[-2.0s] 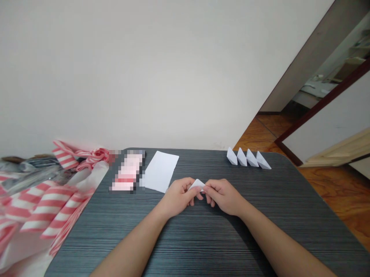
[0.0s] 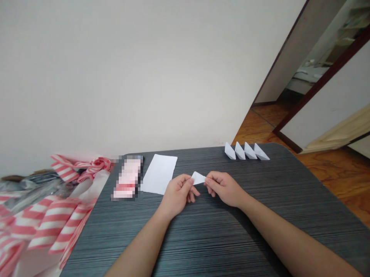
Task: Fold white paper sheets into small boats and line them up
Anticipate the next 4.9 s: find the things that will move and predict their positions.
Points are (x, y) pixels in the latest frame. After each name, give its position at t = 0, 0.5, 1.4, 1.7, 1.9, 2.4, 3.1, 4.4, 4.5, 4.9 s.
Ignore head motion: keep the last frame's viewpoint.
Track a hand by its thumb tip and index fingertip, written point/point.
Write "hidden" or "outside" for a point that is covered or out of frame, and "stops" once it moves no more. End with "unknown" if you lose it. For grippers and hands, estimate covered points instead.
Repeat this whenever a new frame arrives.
white folded paper boat: (198, 178) (197, 184) (201, 188) (202, 187) (203, 188) (203, 187) (201, 186) stops
left hand: (194, 178)/(196, 183) (199, 183)/(198, 177) (200, 184)/(200, 182) (201, 184)/(202, 185) (201, 185)/(203, 185) (205, 190)/(208, 193) (203, 186)/(203, 185) (202, 187)/(201, 189) (202, 187)/(202, 188) (202, 188)/(203, 195)
right hand: (206, 180)/(207, 187) (205, 185)/(207, 193) (207, 181)/(211, 189) (205, 185)/(204, 183) (204, 186)/(205, 185) (204, 187)/(205, 189) (204, 188)/(201, 181) (204, 184)/(207, 191) stops

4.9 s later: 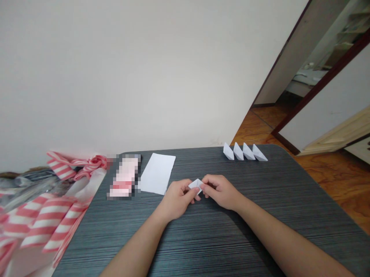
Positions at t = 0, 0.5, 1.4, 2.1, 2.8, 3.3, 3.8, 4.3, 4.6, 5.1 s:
white folded paper boat: (196, 185) (199, 191) (199, 189) (199, 195) (194, 176) (196, 178) (197, 179) (196, 180) (197, 180) (198, 183)
left hand: (199, 189)/(200, 195) (199, 186)/(200, 194) (199, 187)/(199, 196) (199, 188)/(199, 197) (183, 173)/(184, 174) (185, 175)/(185, 176) (190, 178)/(189, 174) (193, 181)/(190, 183) (195, 183)/(191, 183) (200, 191)/(202, 192)
right hand: (201, 186)/(203, 192) (201, 187)/(205, 195) (203, 182)/(204, 188) (200, 188)/(201, 192) (208, 174)/(206, 177) (205, 180)/(201, 178) (205, 178)/(203, 183) (202, 183)/(201, 182) (202, 182)/(203, 187) (202, 184)/(205, 190)

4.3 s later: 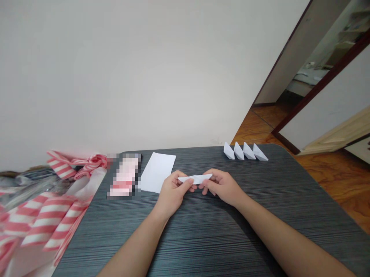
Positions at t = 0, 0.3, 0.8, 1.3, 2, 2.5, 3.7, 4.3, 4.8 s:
left hand: (193, 180)/(190, 182) (195, 182)/(191, 182) (201, 190)/(203, 191) (199, 188)/(201, 196) (199, 185)/(201, 192) (197, 183)/(201, 188) (197, 183)/(197, 184) (197, 185)/(201, 189) (194, 180)/(198, 183)
right hand: (202, 182)/(201, 181) (203, 181)/(204, 186) (203, 183)/(206, 189) (202, 185)/(206, 192) (205, 181)/(207, 189) (207, 177)/(208, 186) (206, 178)/(207, 186) (206, 178)/(204, 183) (204, 185)/(200, 182)

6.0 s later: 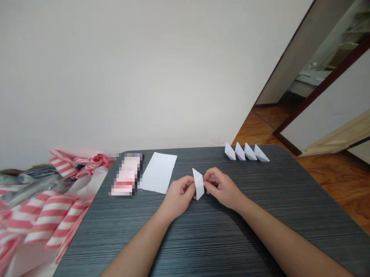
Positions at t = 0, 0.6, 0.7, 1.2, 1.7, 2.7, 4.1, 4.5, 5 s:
white folded paper boat: (198, 184) (198, 182) (197, 183) (196, 182) (196, 182) (196, 181) (274, 124) (276, 148) (275, 154)
left hand: (197, 184)/(203, 184) (195, 183)/(201, 183) (196, 184)/(201, 186) (197, 184)/(202, 185) (196, 186)/(200, 188) (194, 184)/(198, 181) (205, 191)/(204, 194) stops
right hand: (205, 184)/(205, 181) (206, 182)/(204, 184) (206, 183)/(203, 185) (204, 183)/(201, 186) (205, 183)/(202, 186) (204, 184)/(202, 187) (289, 139)/(284, 137) (286, 159)/(284, 158) (281, 161)/(282, 158)

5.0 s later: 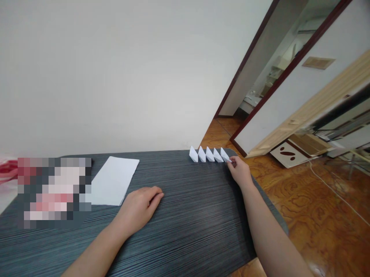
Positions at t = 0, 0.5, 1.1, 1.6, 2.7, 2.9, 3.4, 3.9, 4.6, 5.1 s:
white paper sheet: (113, 181) (113, 181) (113, 181) (113, 181) (105, 170) (104, 166) (153, 172) (156, 179) (157, 186) (160, 181)
left hand: (163, 194)/(163, 198) (164, 195)/(164, 198) (137, 181)/(139, 180) (128, 181)/(125, 175) (116, 177)/(117, 180) (110, 175)/(109, 174) (131, 176)/(134, 180) (142, 179)/(146, 174) (144, 181)/(145, 175) (148, 182)/(150, 177)
right hand: (229, 162)/(230, 160) (243, 157)/(242, 156) (157, 185)/(157, 185) (163, 181)/(161, 185) (164, 183)/(163, 187) (164, 183)/(162, 187) (167, 175)/(164, 175) (169, 176)/(165, 172) (174, 170)/(168, 162) (169, 174)/(167, 169)

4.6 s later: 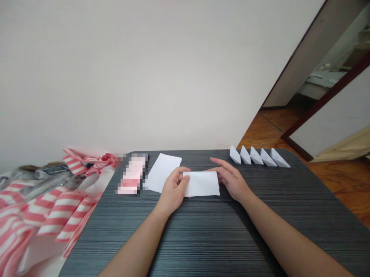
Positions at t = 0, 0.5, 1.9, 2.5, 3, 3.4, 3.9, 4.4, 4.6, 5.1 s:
white paper sheet: (201, 183) (203, 178) (205, 183) (210, 195) (213, 201) (209, 193) (207, 190) (204, 187) (202, 185) (198, 172)
left hand: (191, 177)/(191, 171) (194, 178)/(194, 173) (196, 182)/(196, 189) (201, 187)/(197, 197) (202, 191)/(196, 201) (197, 183)/(198, 190) (195, 181)/(197, 188) (192, 178)/(194, 184) (190, 176)/(192, 181) (191, 174)/(192, 176)
right hand: (218, 170)/(211, 161) (213, 173)/(209, 168) (213, 173)/(208, 169) (206, 181)/(205, 184) (206, 182)/(204, 186) (209, 181)/(207, 186) (211, 180)/(211, 187) (212, 179)/(212, 187) (211, 178)/(212, 187) (212, 173)/(210, 182)

